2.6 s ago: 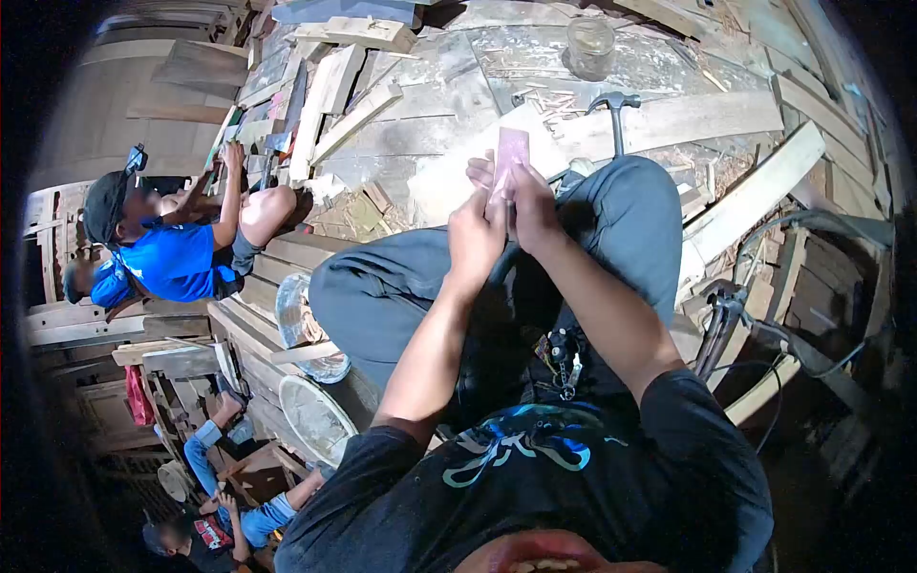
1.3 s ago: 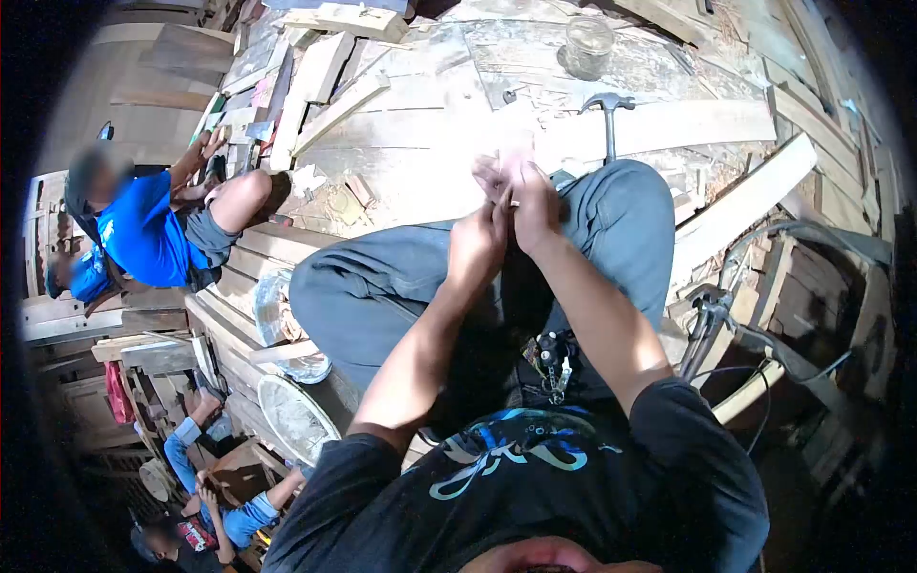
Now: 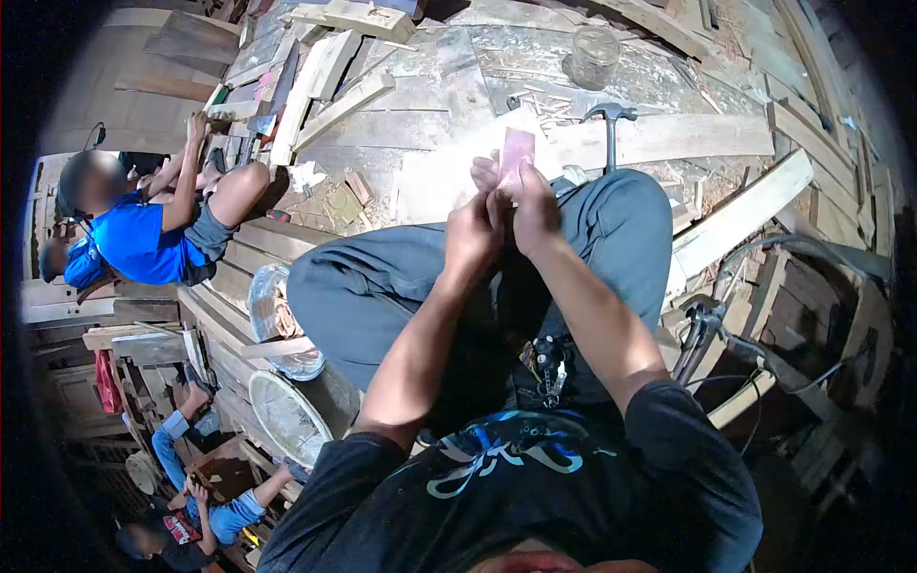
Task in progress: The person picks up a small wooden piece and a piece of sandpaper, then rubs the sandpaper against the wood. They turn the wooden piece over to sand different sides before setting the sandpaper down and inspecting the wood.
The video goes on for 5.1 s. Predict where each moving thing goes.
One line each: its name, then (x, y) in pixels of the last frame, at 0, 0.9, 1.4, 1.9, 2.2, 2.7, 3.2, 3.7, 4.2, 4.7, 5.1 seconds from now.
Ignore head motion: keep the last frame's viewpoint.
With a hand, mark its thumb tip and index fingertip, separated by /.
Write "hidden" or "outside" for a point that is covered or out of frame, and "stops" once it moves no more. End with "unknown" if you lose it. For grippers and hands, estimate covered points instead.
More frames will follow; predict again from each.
pink sandpaper piece: (516, 156) (518, 173) (516, 167) (514, 173) (517, 176) (514, 175) (506, 170) (507, 171) (510, 171) (533, 166) (532, 163)
small wooden peg: hidden (511, 215) (509, 210) (509, 212) (511, 213) (506, 213) (501, 214) (501, 211) (501, 210) (513, 205) (487, 179)
left hand: (501, 199)/(499, 202) (501, 208)/(496, 222) (503, 215)/(501, 228) (499, 213)/(498, 227) (498, 217)/(496, 229) (501, 215)/(499, 232) (495, 206)/(491, 218) (492, 196)/(492, 210) (489, 198)/(490, 213) (498, 212)/(498, 220) (474, 189)/(472, 197)
right hand: (523, 163)/(490, 160) (527, 168)/(495, 164) (528, 166)/(497, 160) (526, 168)/(496, 162) (531, 168)/(498, 161) (528, 170)/(497, 164) (517, 169)/(485, 166) (519, 167)/(488, 166) (527, 167)/(492, 162) (543, 163)/(515, 155) (513, 169)/(503, 164)

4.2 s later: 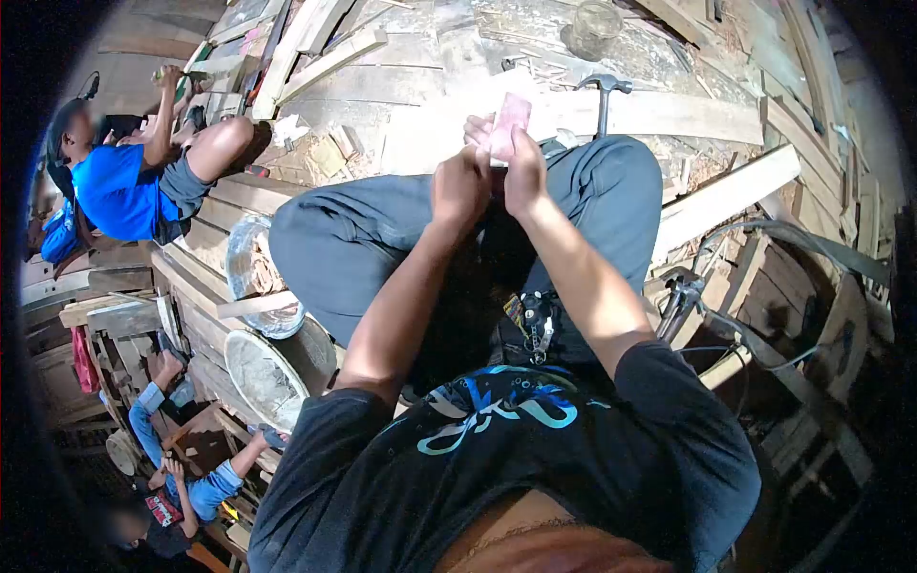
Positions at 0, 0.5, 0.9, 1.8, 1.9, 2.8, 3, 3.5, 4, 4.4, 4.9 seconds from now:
pink sandpaper piece: (509, 125) (531, 122) (529, 119) (516, 106) (518, 108) (520, 113) stops
small wooden peg: (496, 162) (509, 157) (492, 126) (461, 117) (462, 119) (466, 130) (466, 128) (468, 130) (314, 72) (473, 134) (453, 116)
left hand: (486, 149)/(483, 165) (494, 163)/(492, 172) (478, 135)/(474, 143) (449, 130)/(443, 121) (455, 130)/(452, 122) (463, 138)/(456, 129) (463, 137)/(456, 128) (464, 137)/(455, 132) (319, 78)/(330, 76) (464, 142)/(462, 132) (458, 122)/(455, 113)
right hand: (526, 121)/(490, 114) (541, 120)/(513, 111) (511, 123)/(500, 119) (486, 121)/(492, 107) (487, 120)/(493, 106) (491, 126)/(500, 111) (492, 125)/(501, 110) (491, 128)/(499, 111) (514, 114)/(502, 112) (525, 115)/(503, 110) (525, 117)/(503, 113)

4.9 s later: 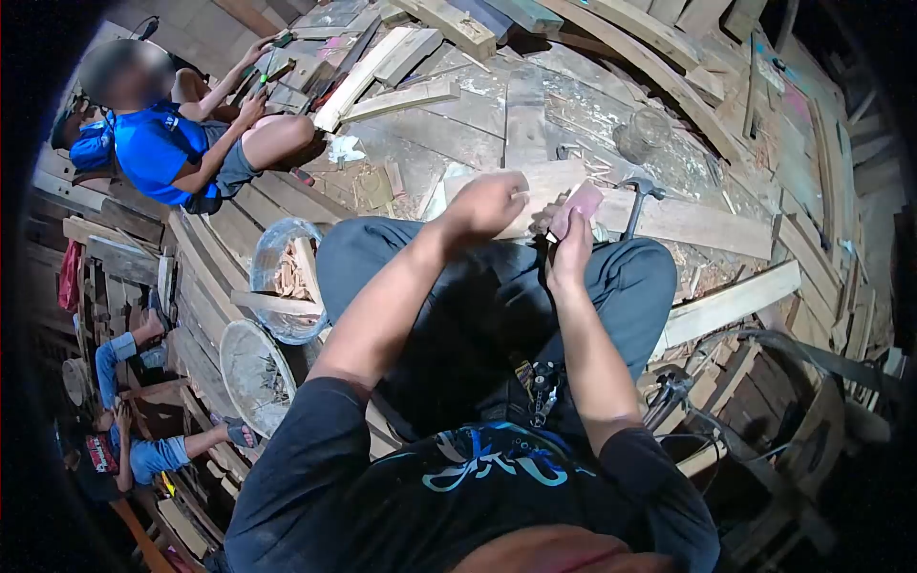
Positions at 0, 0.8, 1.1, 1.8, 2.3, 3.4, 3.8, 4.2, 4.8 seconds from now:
pink sandpaper piece: (577, 206) (578, 208) (577, 208) (599, 218) (582, 207) (579, 211) (581, 213) (595, 209) (586, 206)
small wooden peg: (521, 193) hidden hidden hidden (554, 230) (556, 230) (560, 234) (542, 215) (546, 227)
left hand: (526, 200)/(523, 190) (415, 96)/(413, 116) (431, 99)/(426, 118) (518, 145)/(514, 162) (545, 221)/(545, 211) (548, 238)/(551, 225) (550, 247)/(551, 240) (540, 230)/(538, 210) (548, 234)/(549, 220)
right hand: (578, 209)/(560, 200) (578, 211)/(559, 202) (575, 212)/(557, 202) (599, 220)/(586, 208) (580, 209)/(569, 195) (567, 217)/(560, 200) (577, 217)/(568, 200) (589, 213)/(585, 195) (578, 210)/(574, 190)

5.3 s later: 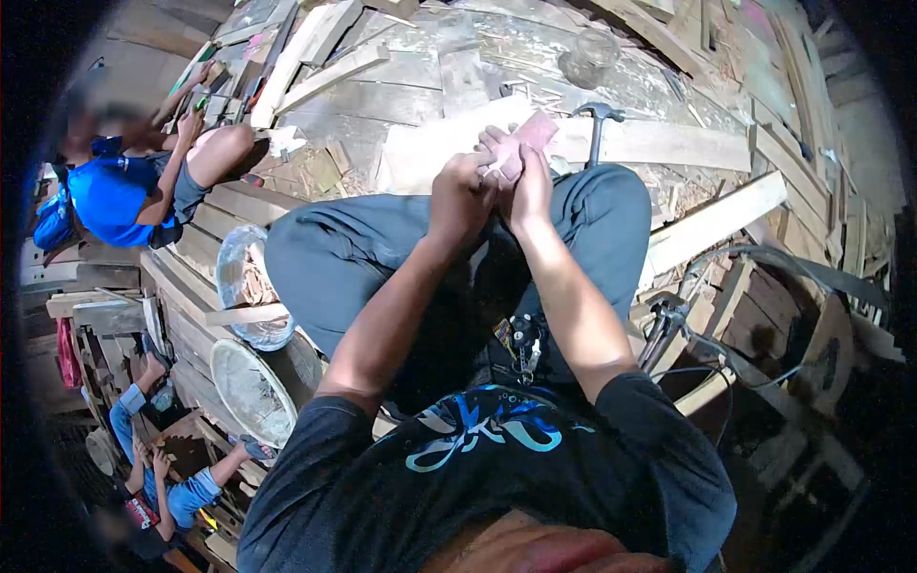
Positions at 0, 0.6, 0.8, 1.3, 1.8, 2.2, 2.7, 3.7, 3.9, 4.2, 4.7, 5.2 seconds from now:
pink sandpaper piece: (524, 142) (528, 144) (526, 148) (518, 148) (520, 147) (521, 151) (517, 153) (510, 155) (518, 158) (494, 150) (507, 154) (506, 150)
small wooden peg: (490, 168) (502, 175) (499, 174) (500, 169) (504, 169) (497, 186) (498, 178) (508, 174) hidden hidden hidden hidden
left hand: (488, 176)/(489, 162) (497, 182)/(502, 166) (494, 184)/(500, 168) (503, 182)/(507, 169) (498, 182)/(499, 168) (499, 192)/(505, 178) (503, 185)/(504, 175) (507, 187)/(509, 171) (504, 193)/(506, 181) (498, 183)/(499, 168) (503, 185)/(507, 170) (504, 193)/(505, 178)
right hand: (527, 147)/(510, 129) (527, 149)/(502, 136) (525, 149)/(502, 135) (516, 156)/(503, 140) (519, 156)/(501, 145) (520, 160)/(502, 146) (514, 159)/(496, 151) (504, 163)/(493, 163) (509, 160)/(503, 153) (484, 157)/(483, 152) (504, 160)/(493, 157) (499, 156)/(496, 149)

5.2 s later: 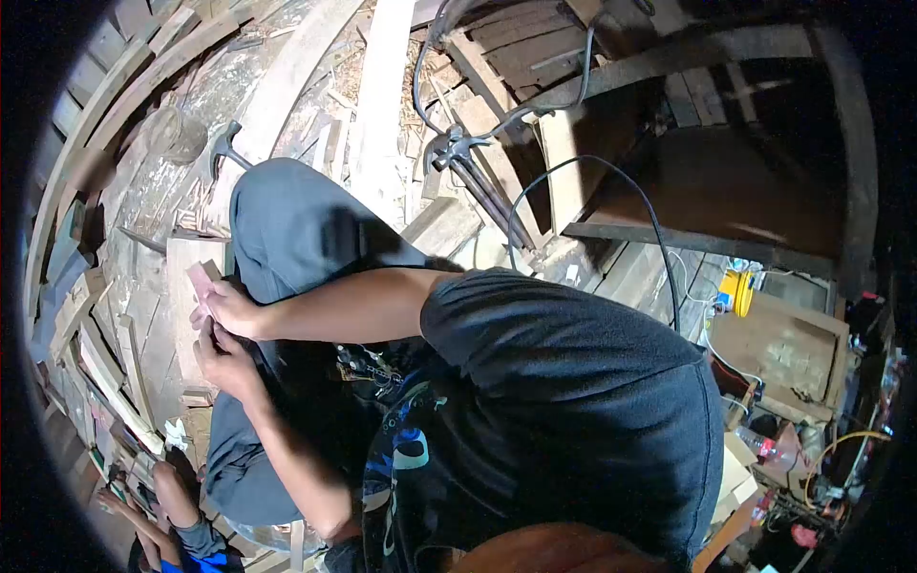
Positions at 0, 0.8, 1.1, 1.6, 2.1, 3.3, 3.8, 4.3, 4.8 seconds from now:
pink sandpaper piece: (205, 282) (195, 285) (205, 273) (199, 280) (200, 282) (179, 285) (150, 369) (147, 387) (174, 368)
small wooden peg: hidden (209, 322) (209, 325) (208, 331) (209, 327) (165, 375) (144, 400) (149, 412) (157, 414)
left hand: (221, 325)/(210, 316) (222, 330)/(212, 322) (230, 331)/(220, 327) (223, 340)/(220, 337) (225, 336)/(220, 334) (158, 380)/(157, 366) (154, 411)/(143, 394) (169, 421)/(139, 412) (152, 421)/(146, 410)
right hand: (206, 293)/(203, 290) (199, 293)/(189, 298) (205, 277)/(196, 281) (199, 285)/(188, 287) (197, 288)/(187, 291) (177, 288)/(172, 290) (129, 357)/(133, 362) (154, 412)/(140, 388) (148, 355)/(154, 371)

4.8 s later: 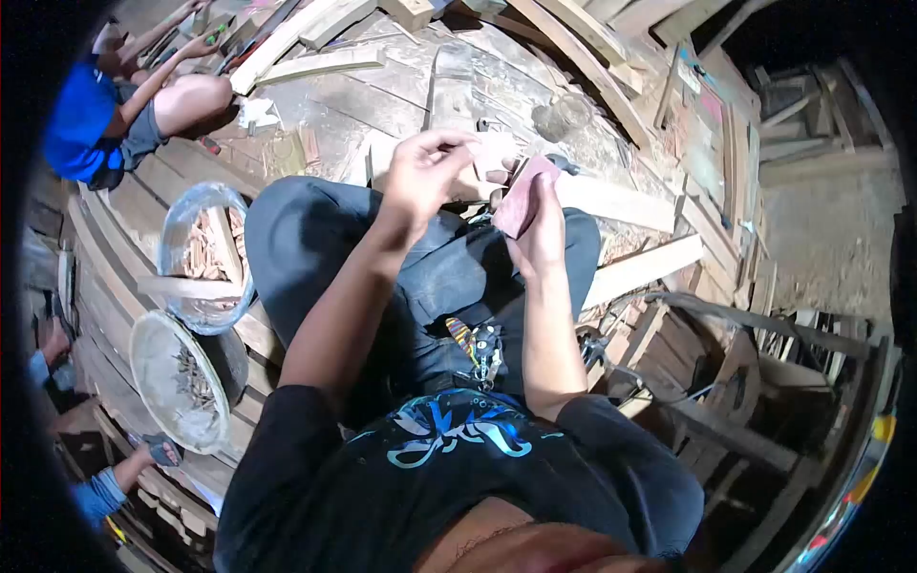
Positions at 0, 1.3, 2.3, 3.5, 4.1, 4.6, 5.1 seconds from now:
pink sandpaper piece: (524, 195) (556, 187) (562, 196) (567, 202) stops
small wooden peg: (480, 160) (522, 196) (538, 200) (544, 211) (537, 212) stops
left hand: (473, 151)/(478, 144) (511, 211)/(531, 188) (520, 212)/(534, 189) (522, 222)/(539, 201) stops
right hand: (546, 172)/(508, 162) (597, 169)/(568, 163) (602, 185)/(573, 171) (607, 191)/(584, 176) stops

